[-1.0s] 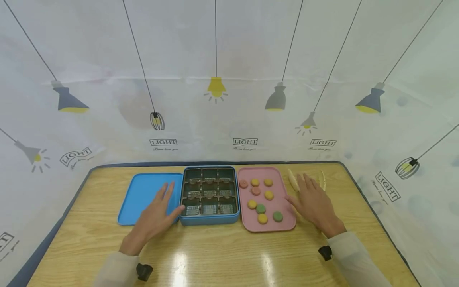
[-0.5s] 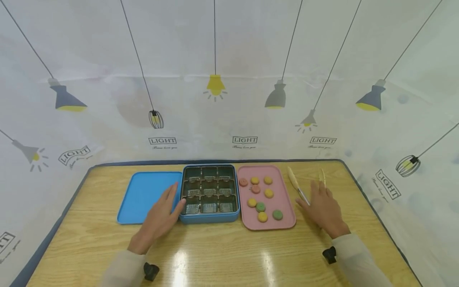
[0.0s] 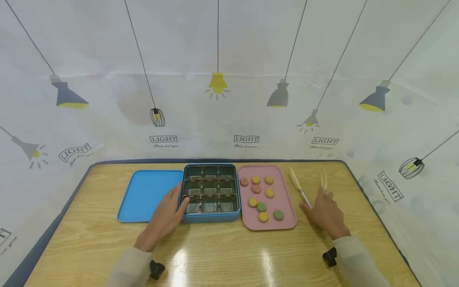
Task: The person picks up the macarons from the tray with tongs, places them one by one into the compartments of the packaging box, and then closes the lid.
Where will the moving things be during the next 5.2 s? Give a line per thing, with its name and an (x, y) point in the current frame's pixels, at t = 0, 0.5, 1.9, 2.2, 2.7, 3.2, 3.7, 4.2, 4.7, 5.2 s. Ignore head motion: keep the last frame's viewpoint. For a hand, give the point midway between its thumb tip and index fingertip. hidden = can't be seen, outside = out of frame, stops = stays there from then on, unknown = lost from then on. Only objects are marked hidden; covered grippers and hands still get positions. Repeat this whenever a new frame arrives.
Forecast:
metal tongs with cream tips: (312, 190) (312, 190) (287, 190) (284, 188) (280, 184) (257, 177) (243, 181) (256, 179) (263, 190) (261, 188)
yellow macaron: (269, 180) (269, 180) (269, 180) (270, 179) (267, 173) (242, 165) (228, 170) (227, 176) stops
right hand: (307, 192) (308, 196) (295, 203) (290, 197) (286, 192) (265, 190) (251, 189) (264, 191) (272, 197) (272, 198)

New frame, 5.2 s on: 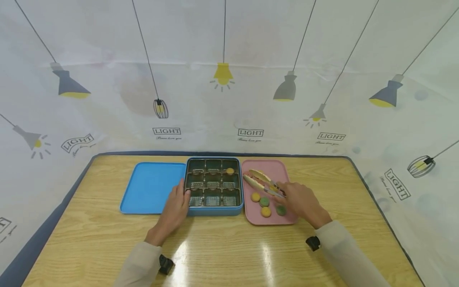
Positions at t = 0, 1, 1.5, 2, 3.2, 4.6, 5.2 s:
metal tongs with cream tips: (265, 184) (257, 187) (258, 186) (274, 181) (265, 182) (262, 188) (274, 190)
pink macaron: (248, 174) (234, 175) (228, 186) stops
yellow macaron: (259, 174) (259, 174) (259, 174) (259, 174) (248, 169) (229, 202) (229, 202)
right hand: (275, 194) (267, 198) (268, 196) (280, 187) (271, 193) (269, 194) (282, 202)

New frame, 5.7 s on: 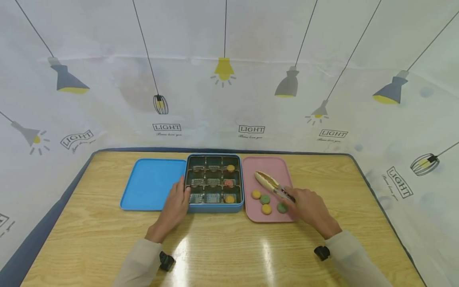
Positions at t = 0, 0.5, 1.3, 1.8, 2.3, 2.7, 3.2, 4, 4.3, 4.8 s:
metal tongs with cream tips: (275, 187) (265, 184) (233, 197) (232, 198) (252, 188) (270, 189) (275, 200) (273, 189) (261, 182) (239, 179)
pink macaron: (260, 179) (248, 171) (214, 188) (213, 190) (214, 199) stops
yellow macaron: (256, 195) (256, 195) (256, 195) (256, 195) (256, 195) (256, 195) (256, 195) (254, 177) (240, 170) (220, 170)
right hand: (281, 195) (271, 189) (244, 201) (243, 203) (260, 193) (276, 196) (283, 203) (278, 193) (267, 188) (246, 185)

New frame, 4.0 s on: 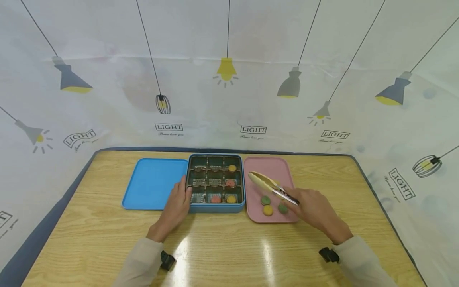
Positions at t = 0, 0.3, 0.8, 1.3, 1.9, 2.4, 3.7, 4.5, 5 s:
metal tongs with cream tips: (274, 189) (262, 182) (240, 179) (231, 181) (243, 178) (272, 181) (286, 192) (273, 181) (258, 175)
yellow macaron: (255, 178) (242, 170) (222, 170) (214, 173) (213, 182) stops
yellow macaron: (276, 185) (276, 185) (276, 185) (276, 185) hidden hidden (271, 181) (257, 170) (242, 163)
right hand: (279, 193) (269, 188) (247, 186) (239, 187) (250, 183) (277, 187) (291, 196) (278, 188) (265, 181)

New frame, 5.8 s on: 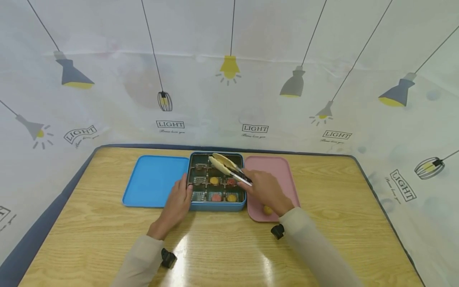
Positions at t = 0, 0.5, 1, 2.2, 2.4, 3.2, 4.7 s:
metal tongs with cream tips: (231, 169) (230, 169) (230, 168) (285, 208) (288, 211) (284, 207) (214, 194)
green macaron: (267, 199) (267, 199) (267, 199) (267, 199) (267, 199) (265, 195) (198, 192)
right hand: (239, 177) (238, 175) (239, 176) (291, 213) (294, 216) (291, 213) (227, 198)

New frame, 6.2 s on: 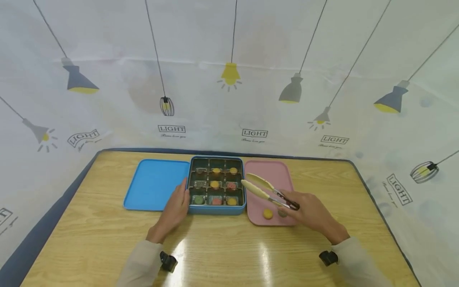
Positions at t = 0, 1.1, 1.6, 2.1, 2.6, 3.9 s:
metal tongs with cream tips: (271, 193) (290, 216) (284, 210) (279, 193) (253, 183) (214, 187)
yellow macaron: (268, 214) (268, 214) (263, 204) (259, 185) (232, 173) (198, 181)
right hand: (276, 198) (297, 217) (290, 211) (285, 197) (261, 186) (224, 193)

